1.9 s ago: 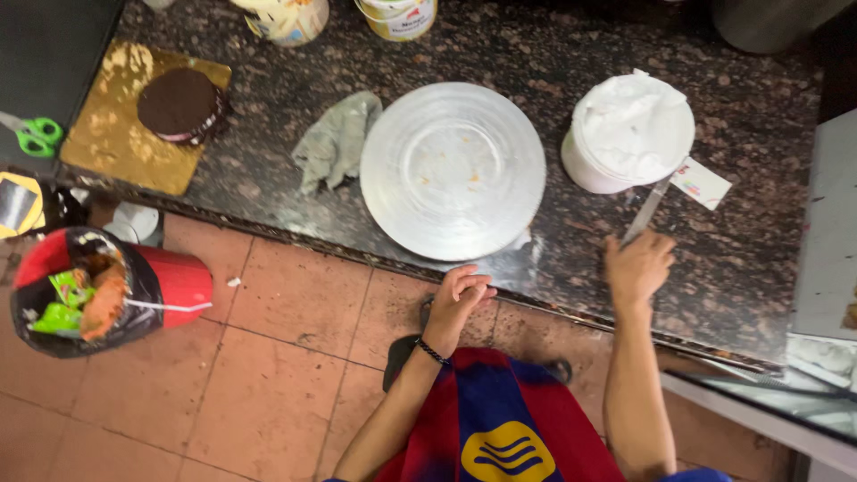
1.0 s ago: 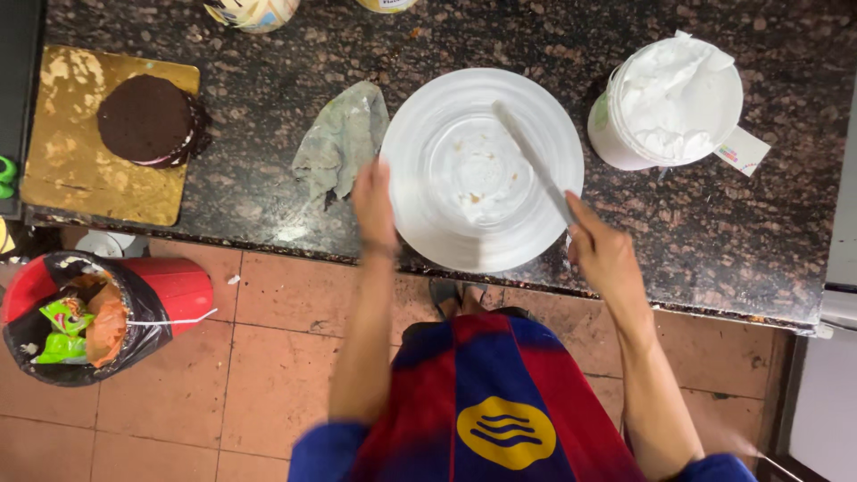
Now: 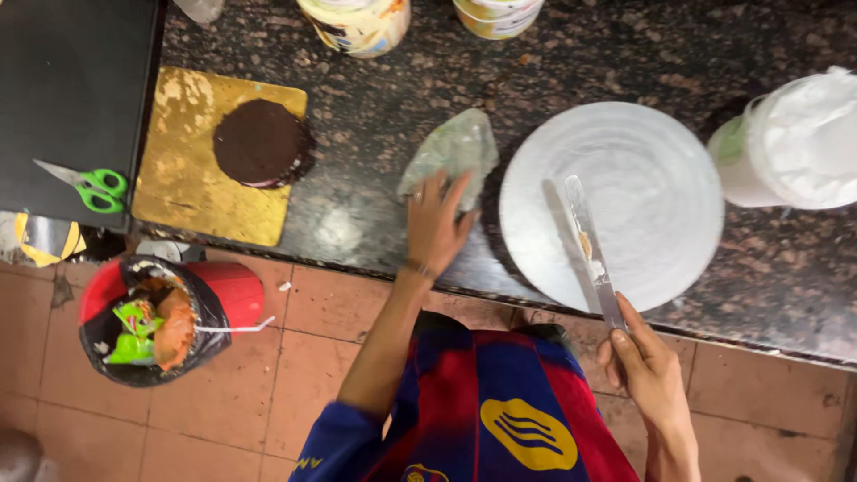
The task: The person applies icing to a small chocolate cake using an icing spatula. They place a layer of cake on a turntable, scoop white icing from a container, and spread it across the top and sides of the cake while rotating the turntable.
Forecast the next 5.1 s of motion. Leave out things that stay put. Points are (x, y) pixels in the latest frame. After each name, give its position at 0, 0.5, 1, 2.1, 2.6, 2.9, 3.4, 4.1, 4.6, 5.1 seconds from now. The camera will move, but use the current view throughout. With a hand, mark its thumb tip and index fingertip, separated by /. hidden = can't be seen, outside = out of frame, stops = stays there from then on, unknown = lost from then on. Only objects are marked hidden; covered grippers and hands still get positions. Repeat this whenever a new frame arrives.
metal icing spatula: (597, 268) (484, 279) (499, 298) (346, 210) (345, 186) (367, 195) (547, 261) (588, 271) (588, 271) (610, 330)
round silver cake turntable: (611, 208) (611, 208) (611, 208) (611, 208) (611, 208) (611, 208) (611, 208) (611, 208) (570, 202) (569, 204)
small round chocolate cake: (261, 143) (261, 143) (261, 143) (278, 124) (257, 106) (275, 98) (538, 125) (618, 173) stops
grey-green cleaning cloth: (451, 158) (379, 216) (396, 268) (405, 99) stops
left hand: (478, 215)/(470, 184) (375, 209)/(375, 200) (385, 257)/(390, 251) (285, 208)/(302, 202) (270, 150)/(285, 141) (288, 152)/(309, 139) (468, 188)/(496, 170) (456, 232)/(484, 237) (474, 229)/(466, 206) (475, 222)/(468, 202)
right hand: (616, 339)/(617, 301) (487, 327)/(491, 301) (506, 364)/(511, 341) (368, 245)/(369, 241) (362, 213)/(362, 210) (378, 222)/(383, 215) (548, 302)/(547, 286) (598, 310)/(590, 297) (593, 309)/(605, 303) (635, 383)/(643, 388)

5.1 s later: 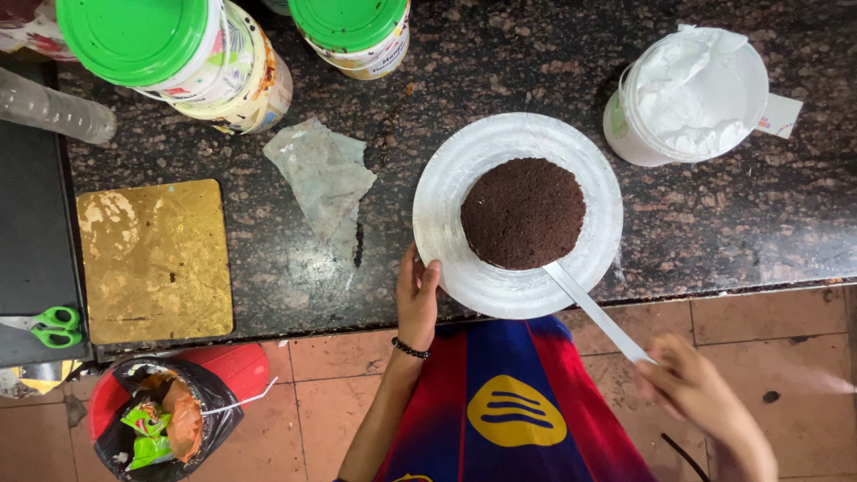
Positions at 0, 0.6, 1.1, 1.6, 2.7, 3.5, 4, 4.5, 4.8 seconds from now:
metal icing spatula: (600, 319) (622, 217) (629, 214) stops
round silver cake turntable: (517, 216) (492, 233) stops
small round chocolate cake: (522, 213) (522, 213) (493, 228) (497, 228) (497, 228) (498, 226) (506, 228) (498, 230) (497, 232)
left hand: (433, 260)/(424, 237) (395, 240)/(376, 213) (462, 229)/(438, 193) (437, 233)/(413, 197) (437, 223)/(429, 185) (434, 234)/(423, 191) (428, 240)/(413, 198) (439, 233)/(425, 193) (433, 233)/(418, 193)
right hand: (640, 363)/(649, 366) (642, 252)/(644, 225) (548, 211)/(542, 178) (584, 202)/(569, 168) (587, 207)/(569, 174) (567, 213)/(563, 182) (612, 205)/(594, 175) (599, 225)/(584, 184) (597, 226)/(586, 194)

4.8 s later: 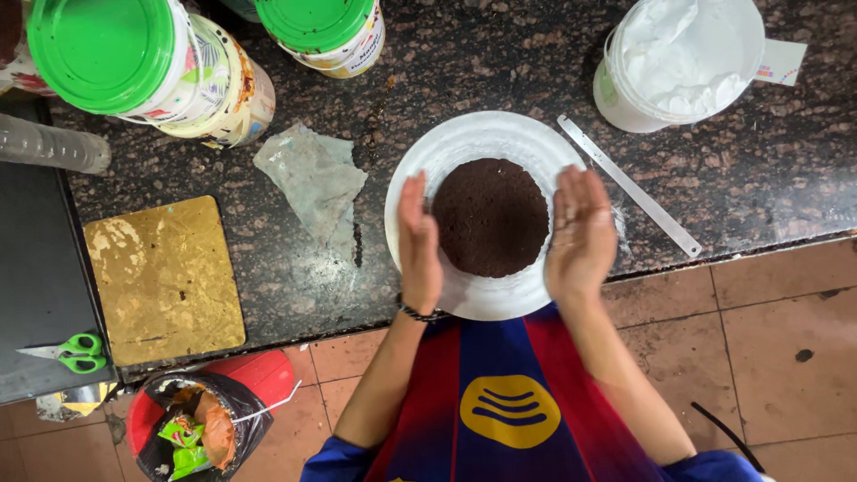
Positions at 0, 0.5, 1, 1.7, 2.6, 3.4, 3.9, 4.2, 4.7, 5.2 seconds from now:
metal icing spatula: (629, 186) (629, 186) (629, 186) (629, 186) (583, 227) (626, 242) (593, 265) (452, 290) (322, 380) (269, 408)
round silver cake turntable: (490, 216) (490, 216) (490, 216) (525, 216) (476, 207) (467, 214) (467, 118) stops
small round chocolate cake: (490, 217) (486, 218) (494, 216) (532, 218) (476, 207) (466, 217) (464, 109) stops
grey-green cleaning cloth: (312, 178) (312, 178) (312, 178) (312, 178) (312, 178) (312, 178) (312, 178) (307, 179) (254, 454) outside
left hand: (423, 226)/(406, 185) (424, 227)/(408, 183) (420, 228)/(404, 183) (433, 250)/(415, 220) (462, 307)/(457, 282) (479, 312)/(476, 285) (380, 198)/(358, 167) (345, 166)/(339, 159) (304, 433)/(313, 404) outside/(366, 455)
right hand: (594, 200)/(581, 167) (582, 201)/(568, 165) (599, 195)/(583, 164) (593, 276)/(613, 246) (626, 263)/(622, 232) (646, 282)/(644, 246) (633, 300)/(630, 267) (517, 311)/(512, 280) (446, 359)/(434, 333) (335, 359)/(315, 356)

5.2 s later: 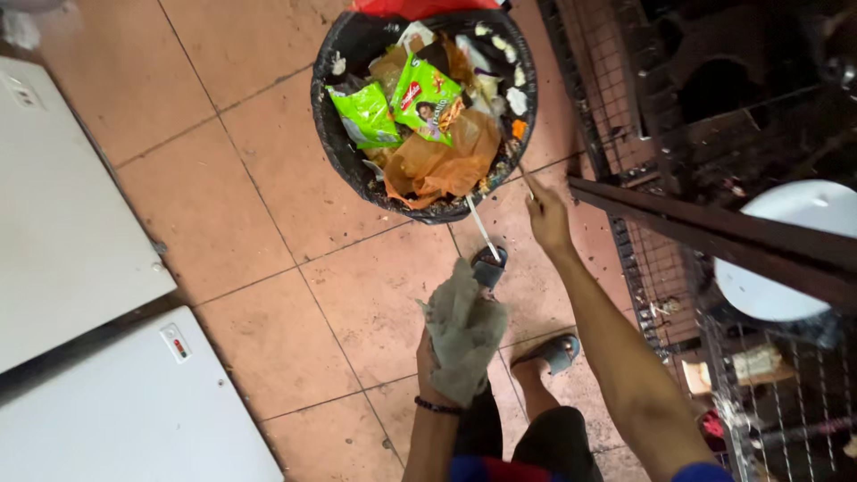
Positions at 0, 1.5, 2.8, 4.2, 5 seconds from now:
metal icing spatula: (524, 174) outside outside outside outside
grey-green cleaning cloth: (463, 332) outside outside stops
left hand: (428, 317)/(459, 300) outside outside outside outside
right hand: (526, 195)/(526, 166) outside outside outside outside

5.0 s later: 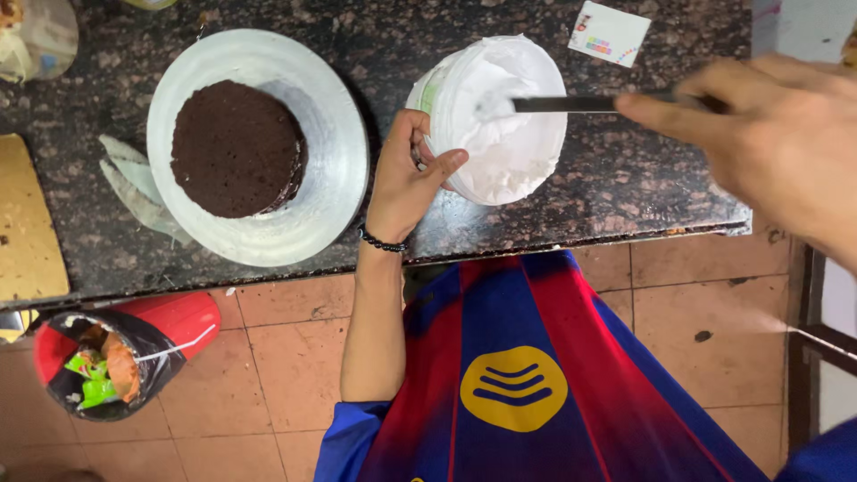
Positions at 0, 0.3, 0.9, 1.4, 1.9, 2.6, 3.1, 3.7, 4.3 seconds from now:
metal icing spatula: (616, 103) (597, 139) (563, 166) (550, 184) (551, 206) (554, 201) (542, 227) (593, 182) (590, 198)
white tub of icing: (490, 120) (500, 125) (497, 120) (519, 127) (514, 125) (519, 124) (516, 123) (521, 129) (505, 109)
right hand: (710, 130)/(630, 107) (678, 132)/(608, 128) (599, 182)/(564, 166) (585, 195)/(545, 174) (605, 226)/(567, 199) (607, 213)/(568, 197) (566, 247)/(542, 216) (646, 205)/(605, 183) (610, 221)/(588, 185)

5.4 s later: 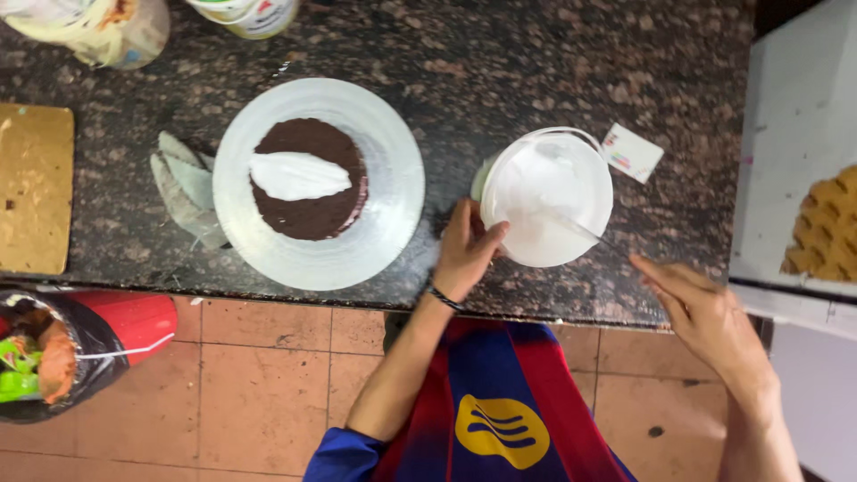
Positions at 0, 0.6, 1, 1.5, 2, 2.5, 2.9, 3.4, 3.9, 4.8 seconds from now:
metal icing spatula: (623, 254) (575, 307) (603, 282) (583, 305) (502, 216) (447, 212) (412, 262) (395, 274) (395, 275) (448, 266)
round silver cake turntable: (319, 183) (319, 183) (319, 183) (319, 183) (352, 189) stops
small round chocolate cake: (309, 179) (309, 179) (309, 179) (309, 179) (350, 186) (338, 187) stops
white tub of icing: (544, 197) (578, 210) (589, 213) (533, 190) (564, 180) stops
left hand: (509, 221)/(488, 214) (532, 227)/(511, 209) (548, 239)/(527, 216) (489, 226)/(480, 222) (332, 275)/(339, 247) (324, 266)/(337, 240) (313, 257)/(329, 243) (317, 269)/(334, 250) (328, 283)/(347, 267) (334, 298)/(352, 284)
right hand: (653, 287)/(637, 253) (598, 328)/(578, 295) (627, 324)/(605, 278) (606, 323)/(586, 293) (526, 262)/(515, 222) (467, 266)/(446, 225) (444, 288)/(419, 248) (422, 299)/(397, 258) (423, 298)/(397, 259) (467, 298)/(438, 260)

